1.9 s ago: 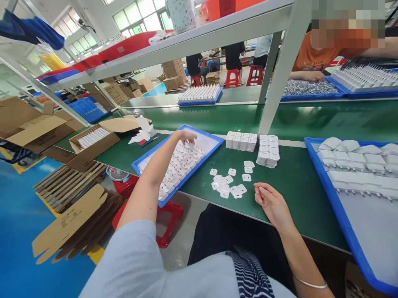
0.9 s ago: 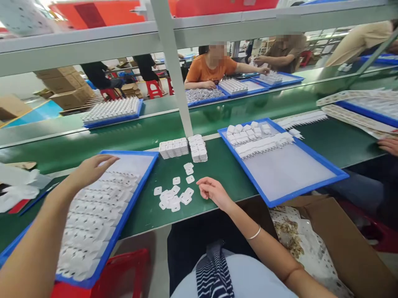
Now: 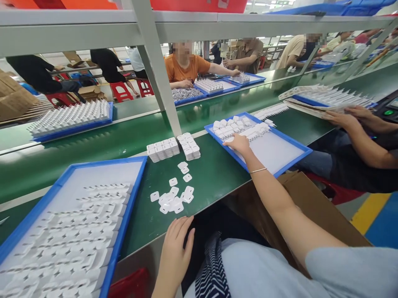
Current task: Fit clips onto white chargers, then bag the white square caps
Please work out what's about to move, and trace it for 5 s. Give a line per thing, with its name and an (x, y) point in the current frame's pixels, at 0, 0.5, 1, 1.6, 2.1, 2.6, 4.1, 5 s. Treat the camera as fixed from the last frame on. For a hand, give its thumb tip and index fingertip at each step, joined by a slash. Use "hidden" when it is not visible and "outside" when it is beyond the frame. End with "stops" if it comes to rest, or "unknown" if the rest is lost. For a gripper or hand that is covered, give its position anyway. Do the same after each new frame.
pair of white chargers: (229, 139) (235, 144) (220, 161) (175, 211) (169, 234) (172, 231) (196, 210) (191, 217)
white square cap: (182, 166) (182, 166) (182, 166) (182, 166) (183, 170) (191, 175) (210, 186) (198, 207)
white square cap: (185, 171) (185, 171) (185, 171) (185, 171) (186, 174) (187, 176) (193, 194) hidden
left hand: (193, 233)/(196, 219) (193, 234)/(196, 220) (221, 200)/(204, 178) (190, 207)/(175, 194) (189, 231)/(179, 216) (195, 228)/(187, 213) (209, 211)/(198, 198) (202, 214)/(195, 199)
right hand: (224, 144)/(233, 137) (232, 148)/(238, 138) (222, 169)/(228, 151) (197, 215)/(187, 202) (184, 170)/(187, 168) (191, 178)/(194, 175) (213, 187)/(212, 189) (202, 211)/(195, 200)

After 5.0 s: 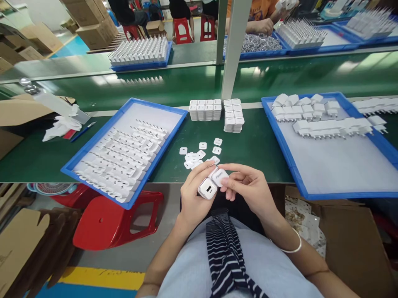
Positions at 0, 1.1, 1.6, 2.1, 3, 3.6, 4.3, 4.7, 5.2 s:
white square cap: (220, 176) (222, 180) (223, 176) (221, 175) (214, 168) (213, 171) (212, 173) stops
white square cap: hidden hidden hidden (223, 161) (215, 176) (203, 181) (204, 183) stops
left hand: (218, 183)/(218, 168) (218, 186)/(221, 173) (220, 185)/(220, 170) (225, 189)/(219, 170) (218, 179)/(217, 164) (215, 179)/(216, 167) (214, 181)/(218, 169) stops
right hand: (221, 181)/(218, 168) (220, 184)/(222, 170) (219, 181)/(226, 169) (227, 169)/(225, 157) (219, 177)/(215, 174) (209, 181)/(205, 177) (208, 183)/(215, 172) stops

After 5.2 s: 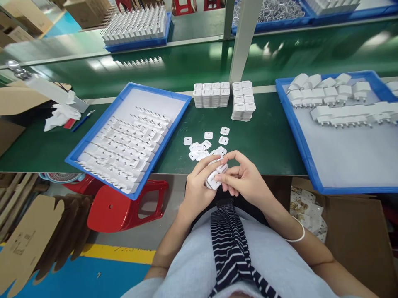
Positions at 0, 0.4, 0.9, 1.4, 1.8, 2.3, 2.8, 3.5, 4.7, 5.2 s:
pair of white chargers: (216, 176) (215, 174) (216, 176) (216, 172) (205, 171) (110, 102) (112, 109) (114, 116) hidden hidden
white square cap: (222, 168) (222, 170) (222, 170) (222, 167) (213, 167) hidden hidden hidden hidden hidden
white square cap: (213, 180) (210, 177) (212, 179) (210, 176) (199, 173) hidden hidden hidden hidden hidden
left hand: (221, 175)/(227, 163) (228, 177)/(225, 163) (220, 176)/(226, 163) (229, 175)/(224, 162) (220, 177)/(215, 159) (123, 107)/(115, 100) unknown
right hand: (215, 178)/(223, 166) (219, 173)/(219, 166) (211, 185)/(217, 167) (219, 177)/(220, 165) (226, 169)/(226, 156) (229, 157)/(229, 152) (228, 157)/(227, 156) (227, 156)/(227, 153) (227, 152)/(224, 153) (322, 117)/(341, 109)

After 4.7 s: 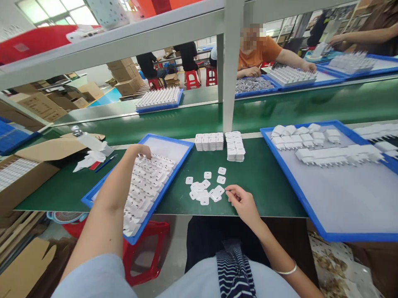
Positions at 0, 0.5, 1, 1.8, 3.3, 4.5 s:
pair of white chargers: (305, 156) (305, 156) (307, 149) (298, 159) (195, 221) (194, 219)
right hand: (227, 191)/(225, 192) (308, 160)/(323, 153) (297, 150)/(321, 145) (286, 164)/(303, 151) (229, 173)/(221, 167) (222, 183)/(225, 176)

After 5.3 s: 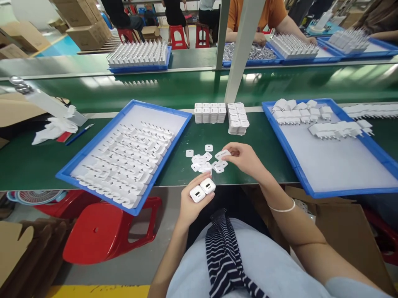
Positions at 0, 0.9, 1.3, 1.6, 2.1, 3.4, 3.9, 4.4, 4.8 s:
pair of white chargers: (203, 190) (229, 190) (236, 197) (237, 199) (239, 200) (216, 191) (213, 194) (213, 197) (217, 199)
white square cap: (220, 156) (235, 165) (245, 171) (246, 172) (247, 171) (227, 173) (222, 170) (222, 173) (227, 176)
white square cap: (225, 153) (245, 185) (245, 189) (245, 190) (244, 191) (222, 186) (220, 190) (220, 192) (224, 194)
left hand: (215, 194)/(212, 178) (235, 191)/(240, 171) (242, 198)/(248, 178) (242, 198)/(249, 179) (242, 199)/(251, 181) (233, 198)/(225, 177) (229, 201)/(224, 180) (228, 200)/(225, 181) (230, 201)/(229, 183)
right hand: (221, 158)/(221, 156) (248, 189)/(242, 178) (250, 194)/(242, 181) (250, 194)/(240, 181) (248, 196)/(243, 177) (228, 187)/(233, 180) (226, 176)/(226, 168) (230, 195)/(227, 175) (232, 196)/(232, 176)

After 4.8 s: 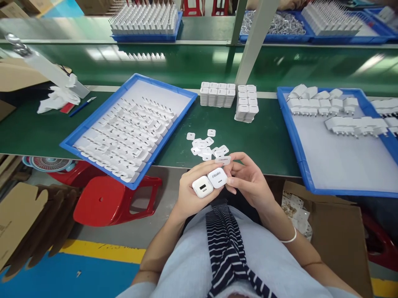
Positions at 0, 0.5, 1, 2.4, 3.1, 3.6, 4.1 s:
pair of white chargers: (210, 182) (214, 172) (218, 173) (216, 171) stops
white square cap: (223, 160) (241, 160) (217, 174) (210, 174) (210, 175) (205, 172) (208, 172)
white square cap: (218, 178) (222, 168) hidden (222, 165) stops
left hand: (224, 186)/(224, 167) (224, 176)/(227, 160) (232, 179)/(230, 157) (227, 173)/(227, 157) (223, 171)/(227, 155) (224, 175)/(221, 159) (222, 174)/(222, 161)
right hand: (226, 180)/(228, 161) (242, 163)/(243, 155) (221, 177)/(220, 169) (217, 169)/(222, 160) (212, 166)/(220, 161) (212, 174)/(213, 164) (209, 179)/(211, 163)

